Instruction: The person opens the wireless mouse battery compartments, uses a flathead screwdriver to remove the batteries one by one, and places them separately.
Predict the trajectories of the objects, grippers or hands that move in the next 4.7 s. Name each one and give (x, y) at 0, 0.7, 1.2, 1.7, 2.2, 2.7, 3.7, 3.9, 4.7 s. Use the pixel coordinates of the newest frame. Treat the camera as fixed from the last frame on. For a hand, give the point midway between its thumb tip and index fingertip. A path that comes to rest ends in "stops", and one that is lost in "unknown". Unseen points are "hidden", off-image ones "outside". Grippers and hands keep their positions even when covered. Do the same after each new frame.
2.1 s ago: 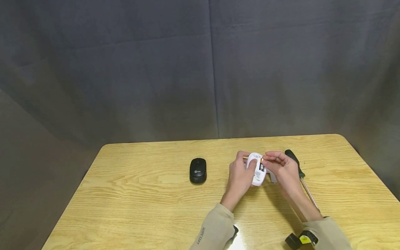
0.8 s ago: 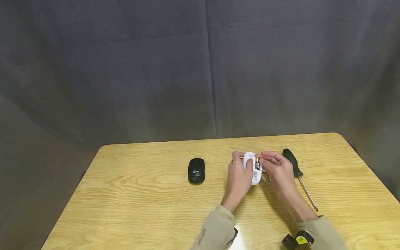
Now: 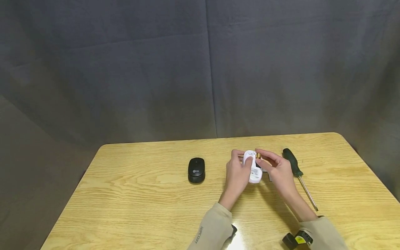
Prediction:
white wireless mouse: (252, 167) (252, 165) (251, 167) (250, 166) (247, 165) (247, 166) (246, 174) stops
black and gold battery: (258, 159) (260, 160) (262, 160) (265, 161) (264, 161) (263, 164) (262, 180) stops
left hand: (247, 154) (245, 153) (245, 155) (244, 154) (242, 155) (242, 155) (239, 163) stops
right hand: (254, 153) (260, 151) (262, 149) (263, 150) (261, 152) (259, 155) (255, 172) stops

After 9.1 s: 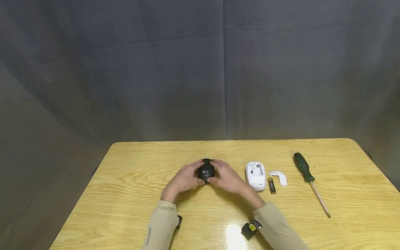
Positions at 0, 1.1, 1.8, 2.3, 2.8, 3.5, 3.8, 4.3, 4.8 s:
black wireless mouse: (206, 171) (205, 171) (205, 171) (204, 171) (206, 165) (210, 164) (211, 164) (214, 164) (215, 165)
right hand: (210, 167) (209, 169) (210, 170) (208, 169) (211, 161) (215, 154) stops

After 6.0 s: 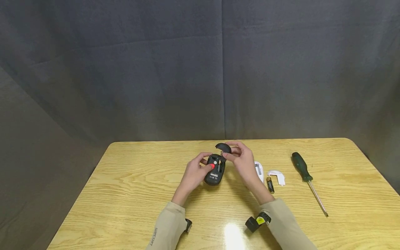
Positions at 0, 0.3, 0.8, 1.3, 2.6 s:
black wireless mouse: (214, 169) (211, 167) (207, 164) stops
black battery cover: (224, 148) (229, 147) (225, 167) (227, 170) (229, 171)
black and gold battery: (219, 166) (216, 164) (211, 160) stops
left hand: (212, 158) (209, 156) (205, 152) stops
right hand: (224, 148) (228, 146) (224, 165) (226, 168) (257, 144)

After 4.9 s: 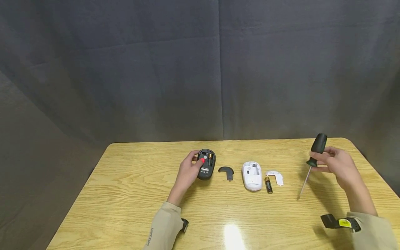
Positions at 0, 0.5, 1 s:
green-handled screwdriver: (312, 163) (292, 142) (268, 132)
right hand: (306, 151) (293, 134) (274, 124)

